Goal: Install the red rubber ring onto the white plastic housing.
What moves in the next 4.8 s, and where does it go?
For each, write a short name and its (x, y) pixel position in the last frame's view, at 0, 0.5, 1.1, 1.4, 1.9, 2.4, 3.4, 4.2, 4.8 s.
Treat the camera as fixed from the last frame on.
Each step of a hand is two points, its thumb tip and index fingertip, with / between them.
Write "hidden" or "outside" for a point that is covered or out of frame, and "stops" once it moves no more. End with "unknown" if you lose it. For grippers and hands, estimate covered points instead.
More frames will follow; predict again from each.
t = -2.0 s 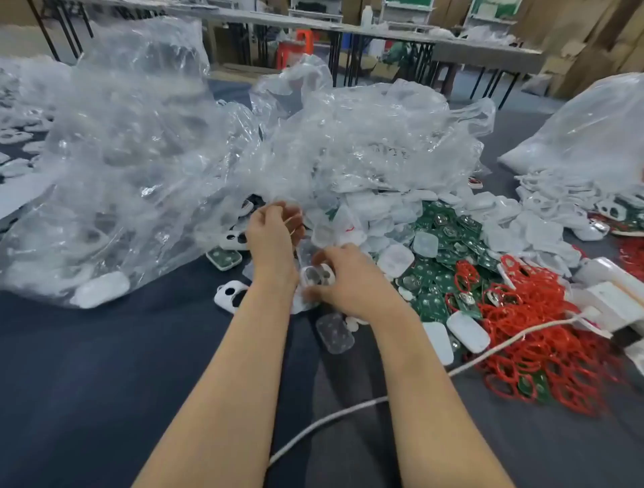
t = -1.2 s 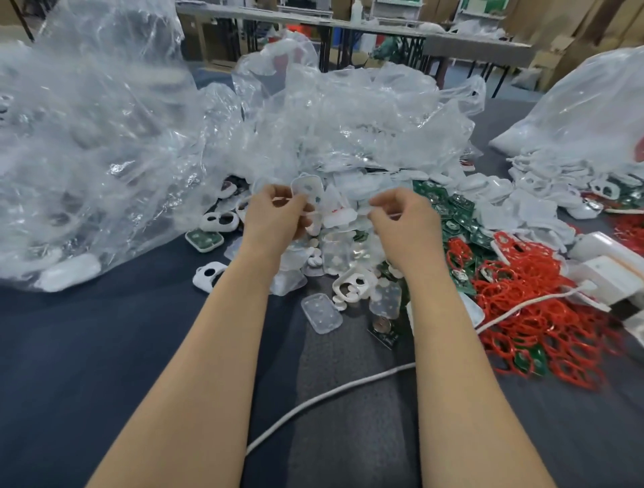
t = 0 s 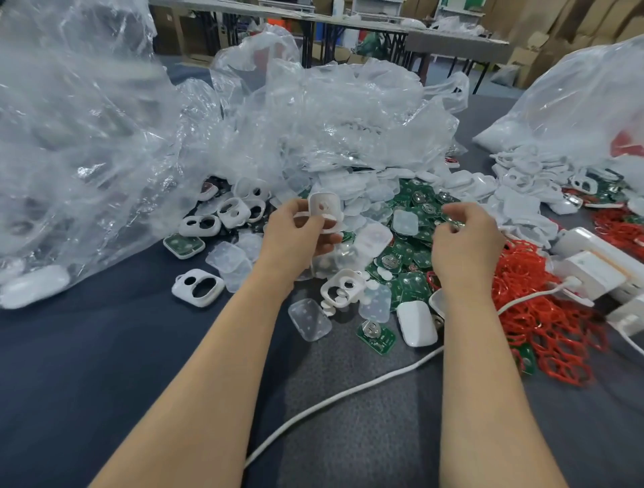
white plastic housing: (326, 210) (325, 213) (323, 213) (324, 214) (317, 215) (275, 190) (331, 207) stops
red rubber ring: hidden (373, 239) (373, 239) (341, 206) (300, 289) (297, 280) (329, 217) stops
left hand: (319, 212)/(323, 206) (317, 211)/(321, 207) (315, 218)/(321, 212) (316, 220)/(327, 216) (317, 222)/(322, 217) (271, 190)/(280, 192) (326, 223)/(344, 213) (326, 205)/(331, 217) (325, 222)/(326, 219)
right hand: (452, 222)/(444, 205) (439, 227)/(429, 201) (379, 226)/(373, 226) (345, 211)/(336, 201) (346, 221)/(327, 212) (273, 299)/(285, 283) (339, 213)/(337, 213) (330, 209)/(336, 211) (334, 216)/(335, 216)

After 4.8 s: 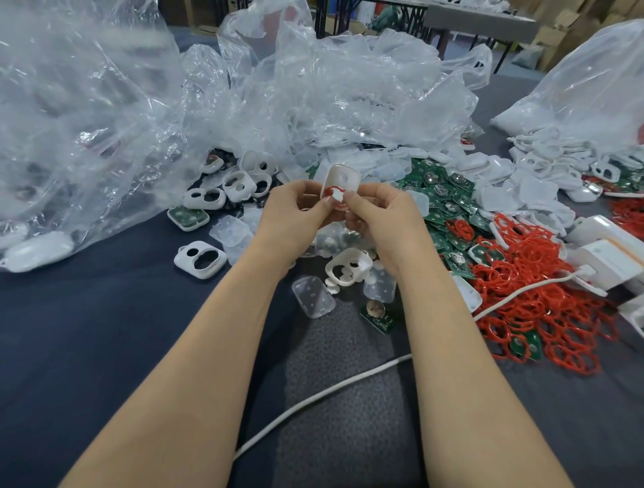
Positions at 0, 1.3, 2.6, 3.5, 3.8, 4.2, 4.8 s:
white plastic housing: (341, 184) (335, 184) (334, 190) (335, 187) (333, 191) (335, 190) (328, 186)
left hand: (333, 199)/(334, 195) (331, 199)/(339, 192) (333, 191)/(334, 197) (336, 199)/(334, 190) (334, 205)/(334, 193) (332, 205)/(335, 193) (319, 197)/(327, 186)

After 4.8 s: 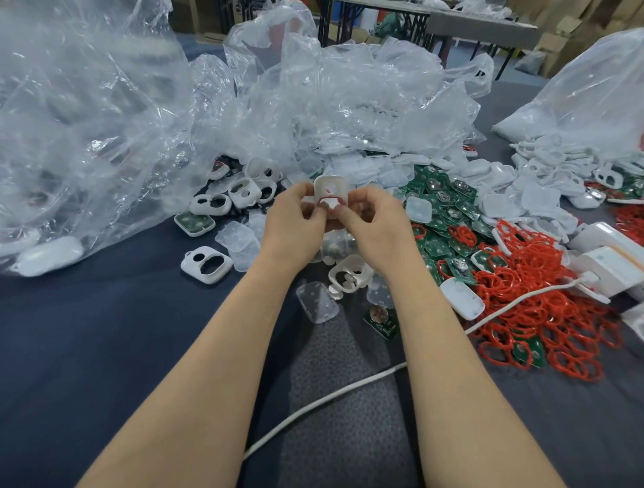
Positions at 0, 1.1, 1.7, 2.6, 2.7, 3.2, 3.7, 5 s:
red rubber ring: (330, 203) hidden (350, 202) (339, 204) (338, 205) (330, 206) (330, 202) (322, 199)
left hand: (323, 204)/(331, 193) (342, 200)/(356, 202) (315, 191)/(331, 197) (340, 211)/(352, 201) (335, 215)/(347, 209) (337, 216)/(340, 201) (335, 205)/(333, 190) (309, 195)/(322, 191)
right hand: (334, 201)/(338, 200) (345, 203)/(350, 198) (350, 197)/(352, 197) (349, 200)/(345, 198) (348, 200)/(344, 199) (340, 203)/(337, 201) (341, 199)/(348, 193) (349, 192)/(346, 190)

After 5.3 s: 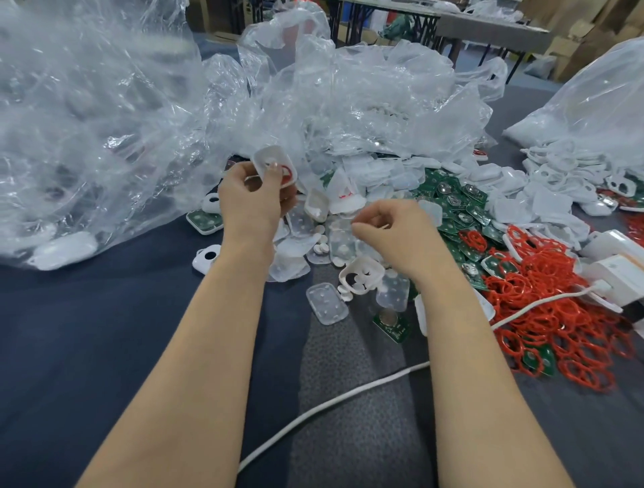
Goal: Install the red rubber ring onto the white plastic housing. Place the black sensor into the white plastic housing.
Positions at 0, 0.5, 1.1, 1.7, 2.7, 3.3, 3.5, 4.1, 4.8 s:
white plastic housing: (274, 167) (160, 138) (261, 154) (342, 195) (343, 189) (342, 186) (333, 186) (337, 184) (328, 179)
red rubber ring: (283, 174) (176, 142) (266, 162) (342, 204) (341, 199) (338, 196) (333, 195) (331, 192) (330, 189)
black oval sensor: hidden hidden hidden (366, 191) (342, 203) (339, 198) (333, 197) (339, 198) (351, 186)
left hand: (272, 162)/(272, 167) (163, 142)/(169, 144) (247, 158)/(267, 158) (328, 187)/(341, 192) (335, 202)/(343, 191) (343, 202)/(343, 186) (334, 201)/(337, 185) (329, 197)/(333, 190) (323, 192)/(333, 183)
right hand: (352, 224)/(349, 225) (276, 202)/(273, 190) (300, 194)/(287, 177) (369, 185)/(371, 176) (349, 194)/(354, 189) (350, 190)/(349, 194) (346, 197)/(346, 177) (343, 206)/(339, 188) (354, 189)/(355, 174)

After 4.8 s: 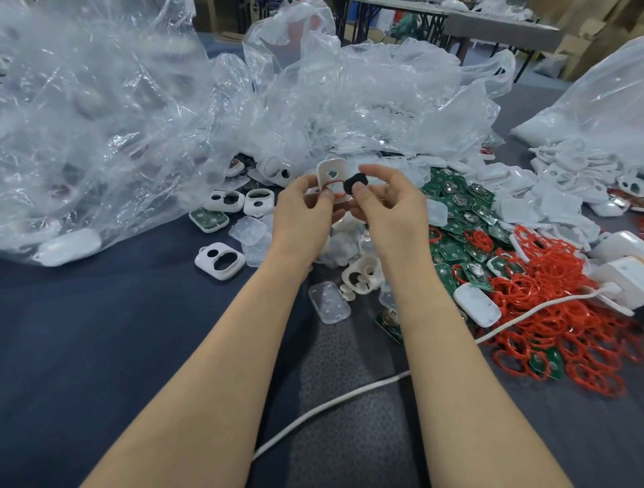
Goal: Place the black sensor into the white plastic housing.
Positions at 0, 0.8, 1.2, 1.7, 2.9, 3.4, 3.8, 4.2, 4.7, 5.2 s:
white plastic housing: (332, 177) (344, 180) (345, 183) (343, 185) (338, 184) (336, 191) (333, 186) (333, 181) (346, 180) (347, 188)
red rubber ring: (334, 187) hidden hidden hidden hidden hidden hidden (332, 167) (349, 169) (347, 177)
black oval sensor: (355, 184) (342, 192) (347, 194) (348, 197) (344, 196) (341, 205) (344, 195) (358, 209) hidden hidden
left hand: (327, 190)/(337, 181) (339, 189)/(346, 187) (340, 190)/(347, 191) (337, 187)/(347, 193) (329, 191)/(341, 192) (327, 187)/(338, 202) (329, 195)/(333, 197) (313, 185)/(325, 159) (313, 181)/(321, 157) (333, 173)/(344, 170)
right hand: (358, 187)/(359, 172) (349, 186)/(362, 181) (350, 188)/(352, 187) (350, 192)/(352, 187) (343, 199)/(342, 186) (336, 204)/(338, 196) (344, 197)/(348, 182) (359, 203)/(353, 198) (359, 176)/(350, 186) (356, 185)/(348, 192)

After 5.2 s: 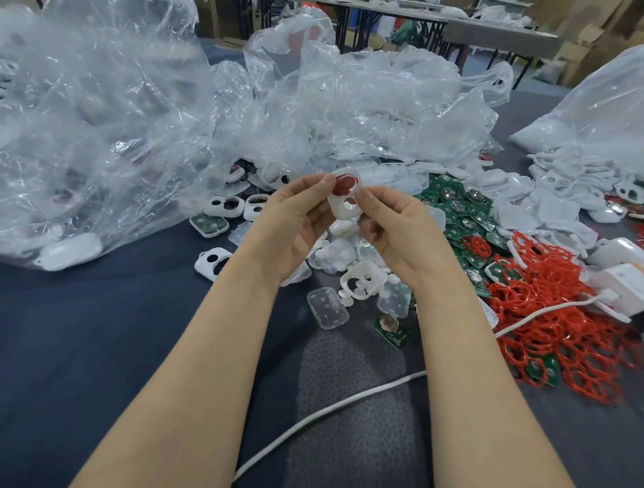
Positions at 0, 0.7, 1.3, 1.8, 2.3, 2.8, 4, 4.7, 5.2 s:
white plastic housing: (345, 194) (346, 196) (327, 188) (327, 188) (340, 192) (340, 191) (319, 185) (336, 191) (337, 189)
red rubber ring: (345, 184) (348, 186) (330, 194) (335, 195) (340, 195) (346, 196) (372, 179) (362, 191) (343, 198)
black oval sensor: hidden hidden (387, 205) (344, 199) (350, 200) hidden hidden hidden hidden
left hand: (332, 180)/(343, 177) (323, 178)/(340, 182) (320, 197)/(314, 181) (332, 196)/(331, 193) (339, 188)/(348, 193) (339, 197)/(346, 190) (312, 189)/(323, 191) (323, 199)/(317, 170) (323, 194)/(328, 182)
right hand: (355, 192)/(347, 198) (357, 196)/(350, 197) (383, 207)/(377, 183) (347, 198)/(354, 190) (356, 191)/(360, 191) (373, 205)/(372, 203) (368, 184)/(371, 181) (365, 192)/(364, 183) (352, 189)/(350, 185)

